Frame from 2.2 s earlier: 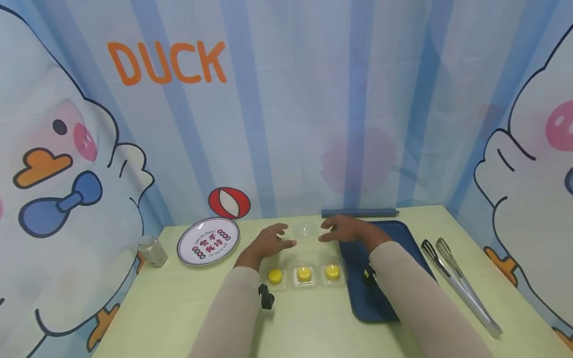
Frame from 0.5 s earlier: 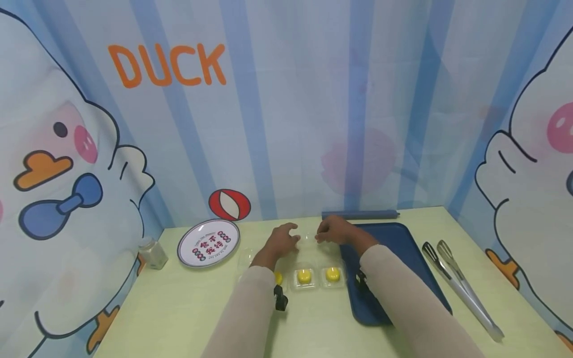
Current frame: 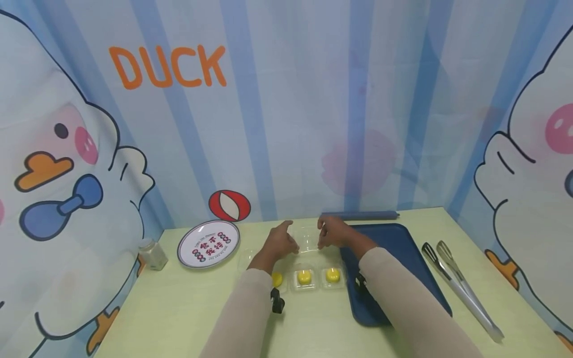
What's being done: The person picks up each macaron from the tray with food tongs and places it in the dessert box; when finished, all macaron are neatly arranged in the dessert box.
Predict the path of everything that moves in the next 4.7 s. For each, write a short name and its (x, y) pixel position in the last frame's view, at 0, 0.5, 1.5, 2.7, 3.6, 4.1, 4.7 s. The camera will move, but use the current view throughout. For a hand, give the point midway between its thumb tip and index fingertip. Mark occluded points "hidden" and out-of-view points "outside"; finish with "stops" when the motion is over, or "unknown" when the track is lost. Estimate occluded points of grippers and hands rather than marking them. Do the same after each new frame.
clear plastic dessert box lid: (306, 239) (304, 241) (290, 247) (276, 271) (275, 276) stops
left hand: (294, 231) (293, 234) (283, 240) (272, 264) (271, 266) (271, 269) (270, 271)
right hand: (315, 233) (309, 231) (294, 233) (282, 263) (280, 265) stops

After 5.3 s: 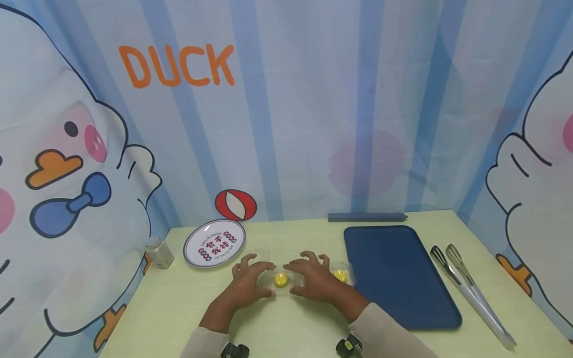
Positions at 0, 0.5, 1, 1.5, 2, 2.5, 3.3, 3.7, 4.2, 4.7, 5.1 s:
left hand: (276, 273) (273, 265) (258, 254) (251, 249) (249, 249) (250, 249) (246, 238) (251, 243) (249, 242) (248, 241) (248, 249)
right hand: (287, 271) (285, 268) (279, 261) (273, 251) (270, 251) (266, 251) (267, 237) (266, 241) (263, 240) (262, 241) (259, 244)

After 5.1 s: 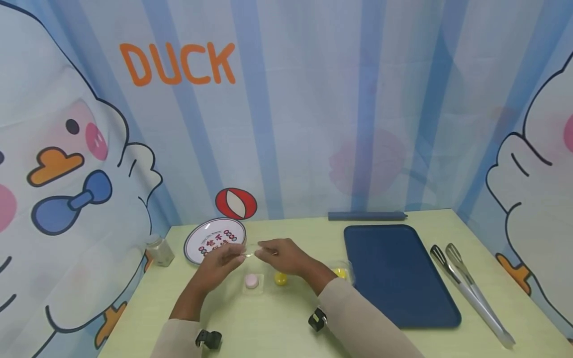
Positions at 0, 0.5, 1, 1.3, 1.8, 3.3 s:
clear plastic dessert box lid: (252, 253) (251, 269) (250, 274) (251, 277) stops
left hand: (248, 248) (248, 260) (248, 264) (249, 268) (250, 270) (246, 264)
right hand: (259, 243) (256, 261) (256, 263) (257, 269) (259, 271) (274, 264)

